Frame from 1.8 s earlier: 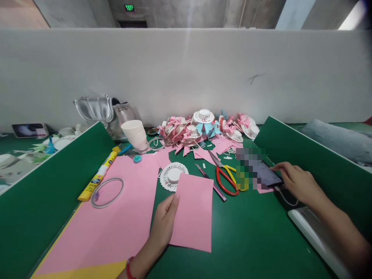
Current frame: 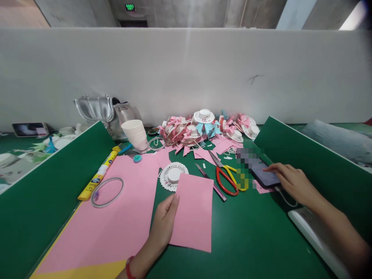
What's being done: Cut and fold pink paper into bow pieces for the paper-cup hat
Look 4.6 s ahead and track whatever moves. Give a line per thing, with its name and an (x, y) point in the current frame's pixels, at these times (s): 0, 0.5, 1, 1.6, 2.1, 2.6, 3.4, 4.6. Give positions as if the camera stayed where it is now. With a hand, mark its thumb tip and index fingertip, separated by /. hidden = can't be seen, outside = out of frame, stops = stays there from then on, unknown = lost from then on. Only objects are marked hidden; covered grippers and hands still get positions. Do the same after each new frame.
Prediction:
right hand: (275, 172)/(267, 172) (277, 172)/(270, 175) (267, 170)/(261, 171) (273, 168)/(265, 164) (267, 173)/(259, 172) (272, 172)/(265, 170) (276, 178)/(265, 175) (275, 172)/(267, 169)

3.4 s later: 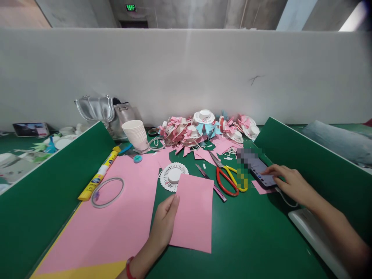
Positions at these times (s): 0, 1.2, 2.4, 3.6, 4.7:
small folded pink paper sheet: (193, 212) (193, 213) (194, 241) (196, 209) (198, 212)
left hand: (183, 196)/(184, 209) (182, 196)/(183, 210) (187, 208)/(185, 220) (191, 207)/(195, 201) (194, 212)/(192, 210)
right hand: (276, 178)/(265, 175) (275, 173)/(267, 170) (197, 202)/(205, 207) (213, 191)/(213, 194) (214, 191)/(212, 197)

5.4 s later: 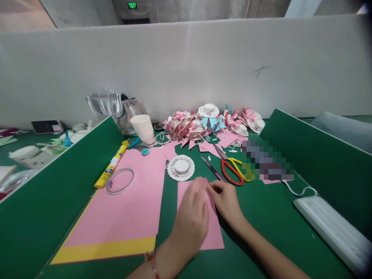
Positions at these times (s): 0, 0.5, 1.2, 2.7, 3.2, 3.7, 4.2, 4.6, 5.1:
small folded pink paper sheet: (208, 219) (215, 224) (201, 217) (195, 207) (195, 200) (196, 198) (198, 200) (199, 208) (194, 229)
left hand: (202, 204)/(207, 182) (210, 211)/(210, 187) (191, 214)/(183, 199) (181, 178)/(183, 183) (183, 176)/(183, 175) (185, 181)/(186, 184) (184, 181)/(183, 188) (187, 185)/(186, 191) (189, 198)/(194, 206)
right hand: (208, 186)/(206, 194) (209, 187)/(210, 195) (208, 187)/(212, 195) (213, 181)/(220, 192) (216, 176)/(219, 181) (218, 175)/(218, 179) (249, 157)/(270, 145) (244, 152)/(257, 141) (201, 195)/(197, 198)

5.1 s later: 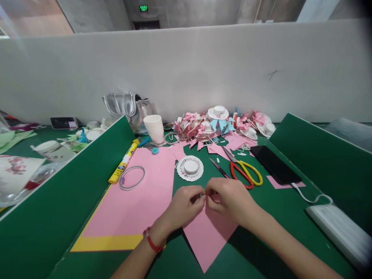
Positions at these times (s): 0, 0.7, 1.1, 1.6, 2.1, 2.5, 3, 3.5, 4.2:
small folded pink paper sheet: (208, 227) (214, 227) (224, 168) (207, 195) (203, 196) (201, 196) (202, 196) (199, 207) (208, 212)
left hand: (202, 197)/(207, 205) (200, 200)/(208, 206) (193, 180)/(198, 186) (203, 185)/(207, 182) (194, 178)/(185, 190) (192, 177)/(183, 190) (193, 178)/(183, 190) (194, 184)/(199, 182) (216, 209)/(210, 185)
right hand: (215, 194)/(211, 197) (214, 194)/(215, 202) (233, 177)/(229, 180) (221, 171)/(220, 170) (224, 175)/(227, 181) (223, 176)/(227, 184) (223, 176)/(226, 184) (218, 182)/(222, 191) (221, 185)/(224, 193)

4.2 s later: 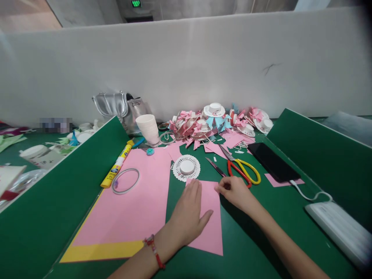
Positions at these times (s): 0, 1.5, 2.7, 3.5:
small folded pink paper sheet: (203, 215) (203, 217) (204, 235) (203, 205)
right hand: (217, 186)/(221, 194) (222, 193)/(229, 201) (214, 191)/(220, 200) (221, 181)/(223, 186)

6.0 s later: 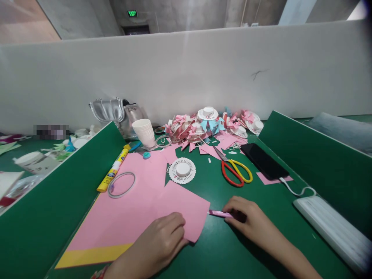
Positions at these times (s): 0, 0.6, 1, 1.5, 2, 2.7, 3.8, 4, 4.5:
pink craft knife: (223, 214) (222, 209) (220, 205) (221, 204) (221, 204) (223, 207) stops
left hand: (188, 239)/(186, 242) (202, 225)/(209, 202) (205, 223)/(212, 204) (203, 226)/(211, 204) (206, 230)/(212, 205) (209, 239)/(214, 210) (205, 227)/(202, 208) (205, 229)/(203, 209) (217, 248)/(210, 212)
right hand: (227, 216)/(224, 218) (223, 209)/(220, 213) (218, 204)/(218, 209) (221, 205)/(220, 209) (222, 205)/(219, 209) (223, 207)/(221, 212) (228, 210)/(227, 215) (226, 209)/(224, 213) (226, 209)/(223, 213)

